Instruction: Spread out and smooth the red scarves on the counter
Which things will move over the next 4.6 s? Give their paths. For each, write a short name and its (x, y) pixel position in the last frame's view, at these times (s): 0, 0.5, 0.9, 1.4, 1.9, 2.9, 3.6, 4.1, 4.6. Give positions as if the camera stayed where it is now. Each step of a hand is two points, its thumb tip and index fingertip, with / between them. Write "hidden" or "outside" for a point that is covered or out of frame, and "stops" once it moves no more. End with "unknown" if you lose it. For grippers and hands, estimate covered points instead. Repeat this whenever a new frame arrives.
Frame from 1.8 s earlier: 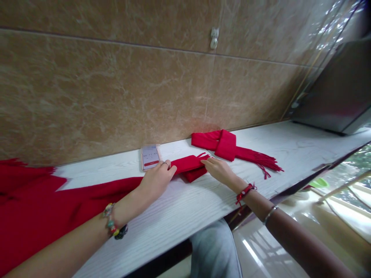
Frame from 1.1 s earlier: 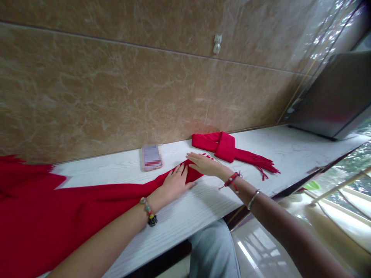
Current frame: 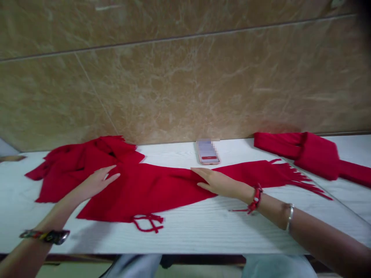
long red fringed scarf: (177, 188) (178, 183) (179, 187) (180, 187) (172, 179) (176, 179) (173, 178) (177, 177) (181, 176)
left hand: (120, 173)/(121, 166) (103, 164)/(98, 152) (140, 180)/(152, 174) (135, 197)/(147, 193) (196, 194)/(206, 190) (198, 181)/(204, 182) (194, 177)/(202, 175) (210, 174)/(216, 172) (216, 178)/(221, 178)
right hand: (198, 183)/(190, 169) (204, 179)/(193, 166) (206, 184)/(199, 182) (216, 191)/(211, 193) (237, 189)/(228, 188) (235, 181)/(230, 182) (233, 177)/(225, 172) (233, 174)/(227, 170) (232, 177)/(230, 177)

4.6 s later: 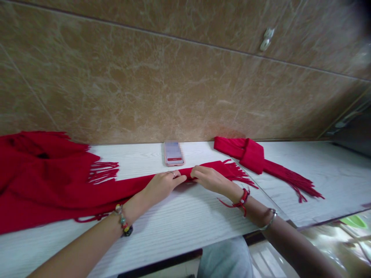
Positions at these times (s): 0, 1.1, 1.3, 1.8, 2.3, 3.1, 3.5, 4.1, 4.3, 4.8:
left hand: (178, 181)/(183, 181) (180, 185)/(179, 186) (182, 188)/(180, 191) (184, 194)/(188, 193) (184, 193)/(189, 188) (182, 199)/(191, 190) (183, 200)/(191, 190) (185, 203)/(188, 187) (185, 204)/(187, 187) (182, 200)/(187, 189)
right hand: (193, 178)/(191, 179) (192, 183)/(193, 183) (195, 185)/(193, 185) (198, 186)/(196, 189) (200, 187)/(196, 190) (203, 182)/(195, 171) (198, 181)/(191, 170) (199, 179)/(194, 182) (199, 178)/(192, 179) (190, 171)/(182, 173)

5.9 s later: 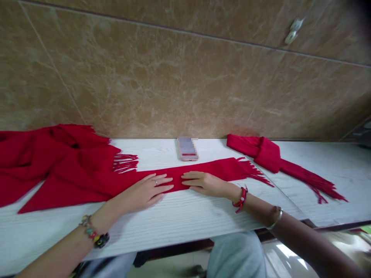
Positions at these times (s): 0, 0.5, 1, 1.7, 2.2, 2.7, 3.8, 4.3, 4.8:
long red fringed scarf: (164, 174) (168, 178) (173, 179) (177, 179) (163, 182) (165, 178) (194, 176) (181, 170) (169, 171)
left hand: (164, 194)/(174, 188) (161, 190)/(166, 189) (169, 187)/(172, 191) (171, 187)/(175, 172) (182, 171)/(181, 170) (184, 169)/(187, 166) (238, 150)/(241, 150) (230, 173)/(231, 160) (216, 177)/(219, 171)
right hand: (190, 188)/(181, 185) (194, 185)/(192, 187) (191, 188)/(187, 187) (199, 188)/(198, 169) (187, 188)/(185, 190) (188, 185)/(190, 188) (253, 164)/(247, 162) (251, 167)/(244, 166) unknown

